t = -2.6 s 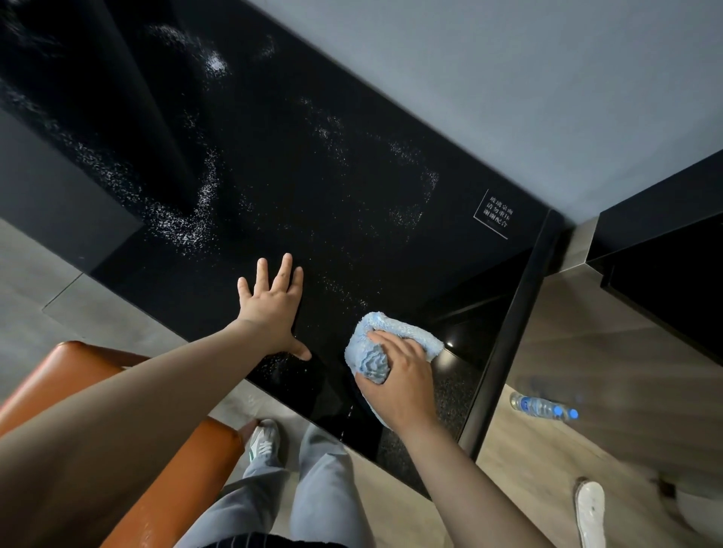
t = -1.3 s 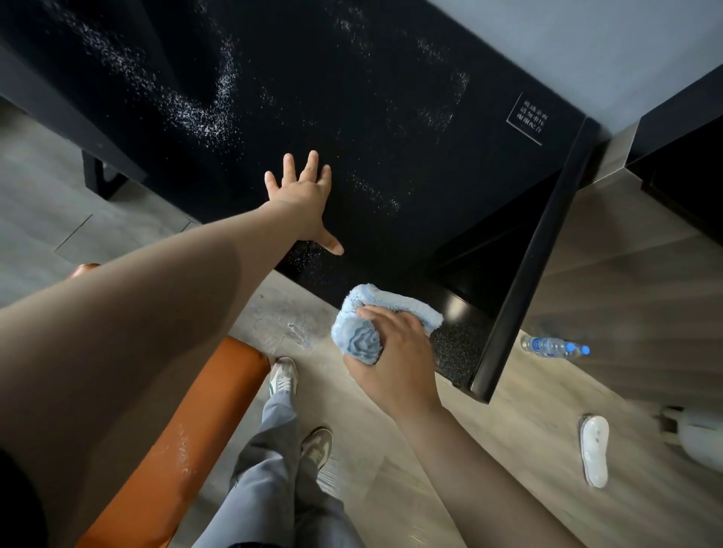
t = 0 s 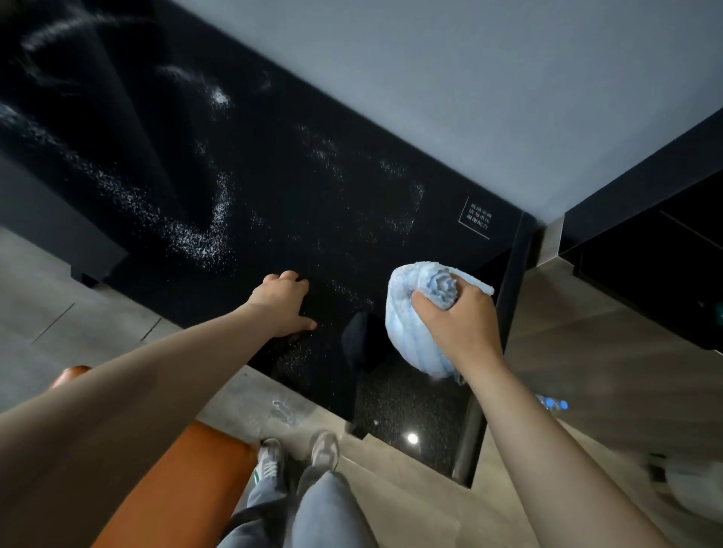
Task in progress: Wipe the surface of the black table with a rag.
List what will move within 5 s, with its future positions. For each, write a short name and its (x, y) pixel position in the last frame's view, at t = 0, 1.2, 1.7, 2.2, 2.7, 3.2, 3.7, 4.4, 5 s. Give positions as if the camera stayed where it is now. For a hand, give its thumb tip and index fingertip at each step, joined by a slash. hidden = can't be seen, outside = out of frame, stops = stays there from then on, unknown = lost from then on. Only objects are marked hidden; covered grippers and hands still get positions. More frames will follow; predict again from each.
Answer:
light blue rag: (429, 314) (462, 153) (445, 159) (439, 171) (431, 189) (418, 215) (407, 236) (395, 257) (380, 286)
left hand: (317, 323)/(305, 279) (342, 269)/(322, 199) (342, 270)/(322, 200) (342, 271)/(321, 200) (343, 270)/(322, 199) (343, 270)/(322, 199) (344, 269)/(322, 199) (338, 275)/(317, 219) (300, 335)/(279, 265)
right hand: (417, 291)/(426, 303) (450, 142)/(453, 150) (435, 151)/(433, 158) (434, 168)/(431, 176) (417, 190)/(418, 190) (403, 211)/(398, 207) (389, 239)/(390, 221) (376, 261)/(378, 241) (345, 279)/(362, 268)

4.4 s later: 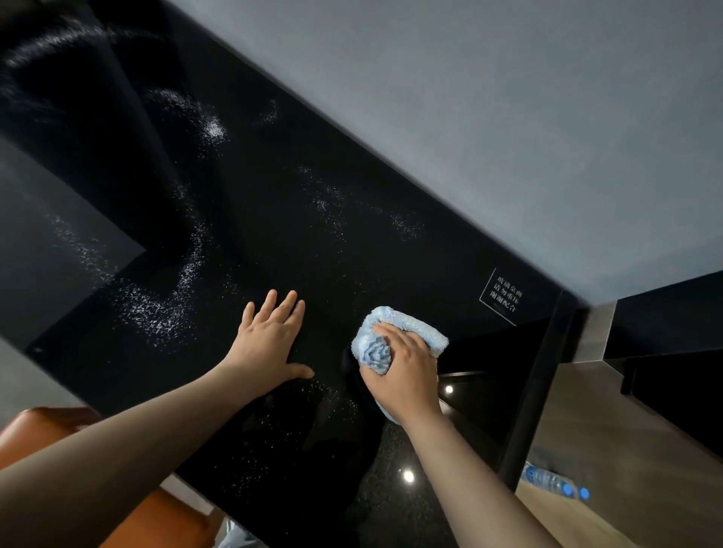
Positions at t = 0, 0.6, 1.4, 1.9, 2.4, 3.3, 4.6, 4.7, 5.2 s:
light blue rag: (391, 354) (363, 401) (351, 424) (345, 438) (323, 479) outside (379, 455) (411, 400) (473, 248)
left hand: (316, 368)/(302, 293) (257, 447)/(245, 350) (250, 453)/(243, 356) (249, 456)/(245, 355) (247, 454)/(242, 359) (190, 488)/(205, 419) (219, 437)/(226, 366) (246, 408)/(247, 343) (325, 313)/(312, 255)
right hand: (364, 360)/(373, 326) (314, 398)/(348, 363) (321, 407)/(338, 383) (307, 430)/(322, 399) (279, 476)/(299, 440) outside (415, 385)/(404, 441) (445, 335)/(438, 384) (490, 203)/(486, 231)

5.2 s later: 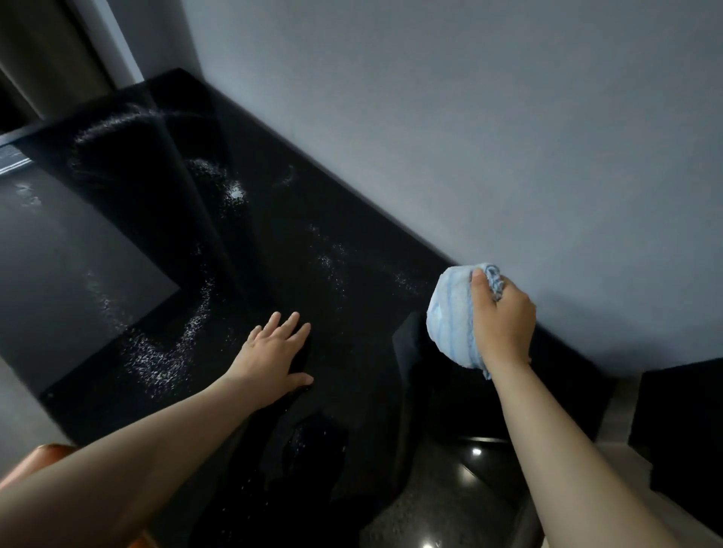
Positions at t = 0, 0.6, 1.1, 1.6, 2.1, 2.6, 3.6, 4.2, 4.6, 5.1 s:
light blue rag: (465, 315) (451, 268) (446, 273) (426, 296) (407, 322) (389, 348) (342, 412) (309, 462) (276, 507) outside
left hand: (315, 373)/(309, 313) (317, 381)/(307, 310) (316, 381)/(307, 310) (316, 381)/(306, 310) (317, 381)/(306, 310) (317, 382)/(307, 312) (226, 477)/(226, 385) (224, 479)/(226, 386) (180, 503)/(187, 415) (162, 523)/(165, 427)
right hand: (482, 271)/(479, 298) (441, 243)/(445, 252) (430, 246)/(434, 266) (408, 270)/(412, 289) (387, 298)/(394, 318) (367, 325)/(372, 341) (312, 393)/(329, 384) (274, 443)/(299, 424) (238, 488)/(267, 463) (190, 544)/(227, 504)

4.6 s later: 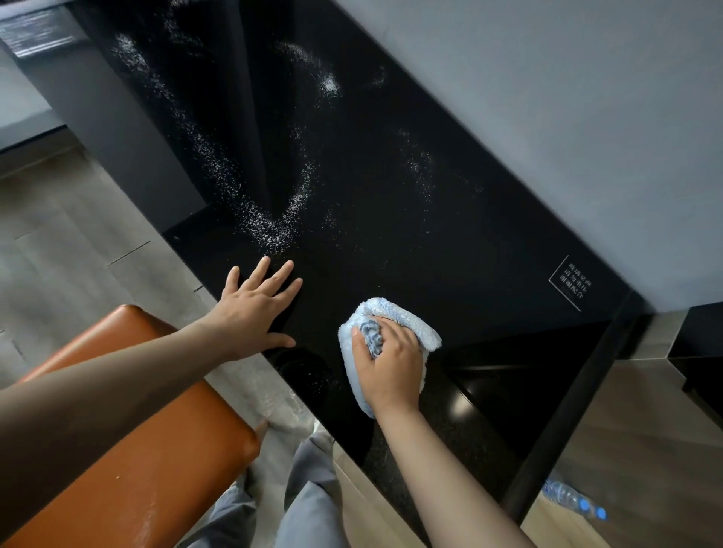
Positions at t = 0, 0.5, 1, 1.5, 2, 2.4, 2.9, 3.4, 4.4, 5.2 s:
light blue rag: (383, 350) (355, 379) (322, 409) (281, 448) (403, 350) (508, 247) (543, 172) (519, 173) (498, 186) (471, 212)
left hand: (297, 339)/(301, 273) (280, 353)/(280, 281) (279, 354)/(280, 281) (257, 341)/(278, 283) (280, 315)/(291, 265) (354, 268)/(354, 219) (387, 240)/(383, 179) (386, 245)/(378, 181) stops
right hand: (357, 328)/(369, 321) (322, 360)/(339, 345) (298, 399)/(309, 375) (271, 416)/(271, 431) (407, 304)/(408, 323) (513, 207)/(513, 226) (537, 147)/(547, 161) (516, 152)/(510, 165) (484, 165)/(489, 181) (449, 192)/(459, 206)

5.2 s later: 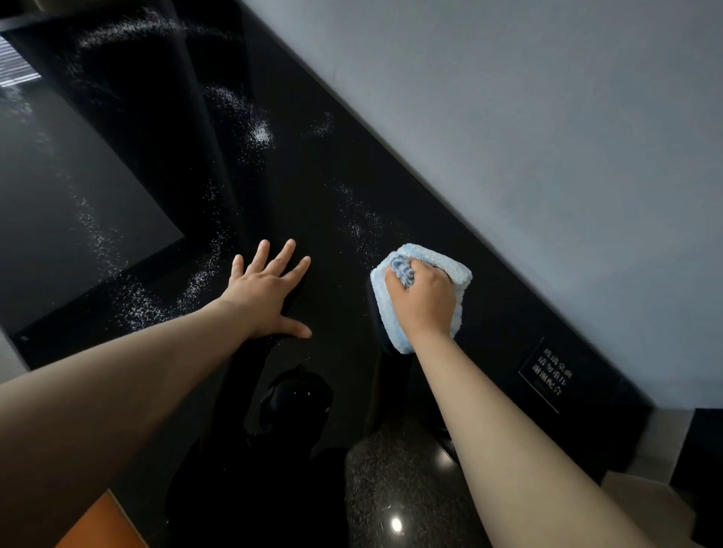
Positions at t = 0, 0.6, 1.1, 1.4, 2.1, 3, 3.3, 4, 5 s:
light blue rag: (417, 294) (381, 329) (354, 353) (339, 369) (294, 421) (205, 521) outside outside (462, 248)
left hand: (311, 334)/(307, 253) (277, 363)/(284, 275) (207, 433)/(215, 333) (204, 435)/(216, 334) (202, 436)/(217, 347) (122, 461)/(126, 367) (123, 460)/(128, 366) outside/(36, 406) (268, 304)/(267, 249)
right hand: (391, 268)/(401, 286) (351, 301)/(361, 321) (322, 328)/(330, 334) (305, 344)/(317, 341) (252, 399)/(272, 378) (147, 504)/(179, 465) outside/(136, 506) outside (473, 201)/(467, 226)

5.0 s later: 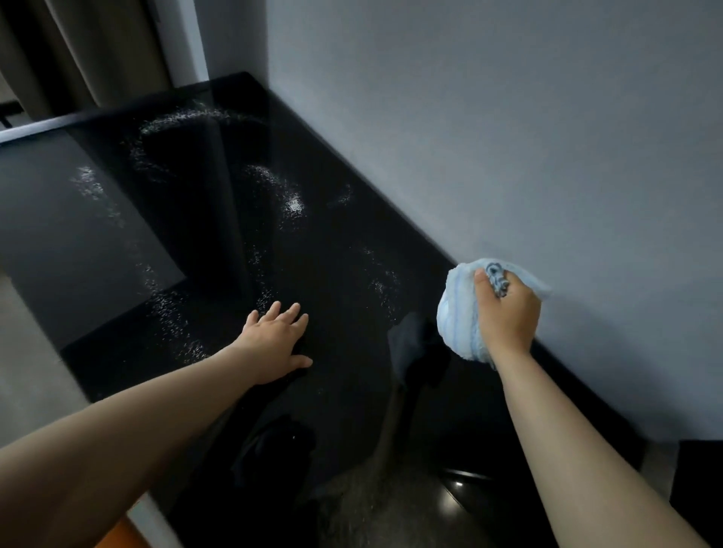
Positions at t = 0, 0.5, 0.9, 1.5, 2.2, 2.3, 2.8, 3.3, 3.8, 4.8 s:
light blue rag: (478, 308) (474, 272) (455, 273) (439, 289) (412, 325) (408, 331) (387, 361) (357, 401) (327, 441) (248, 537)
left hand: (312, 357)/(307, 308) (336, 331)/(325, 278) (336, 331)/(326, 277) (336, 332)/(325, 277) (334, 329)/(325, 278) (334, 338)/(325, 285) (276, 398)/(248, 310) (260, 413)/(237, 323) (257, 423)/(230, 339) (162, 459)/(139, 378)
right hand: (485, 271)/(481, 290) (472, 247)/(468, 262) (440, 247)/(445, 265) (423, 267)/(431, 285) (387, 303)/(396, 318) (382, 308)/(390, 319) (359, 338)/(367, 354) (326, 379)/(331, 381) (289, 423)/(298, 406) (197, 518)/(215, 490)

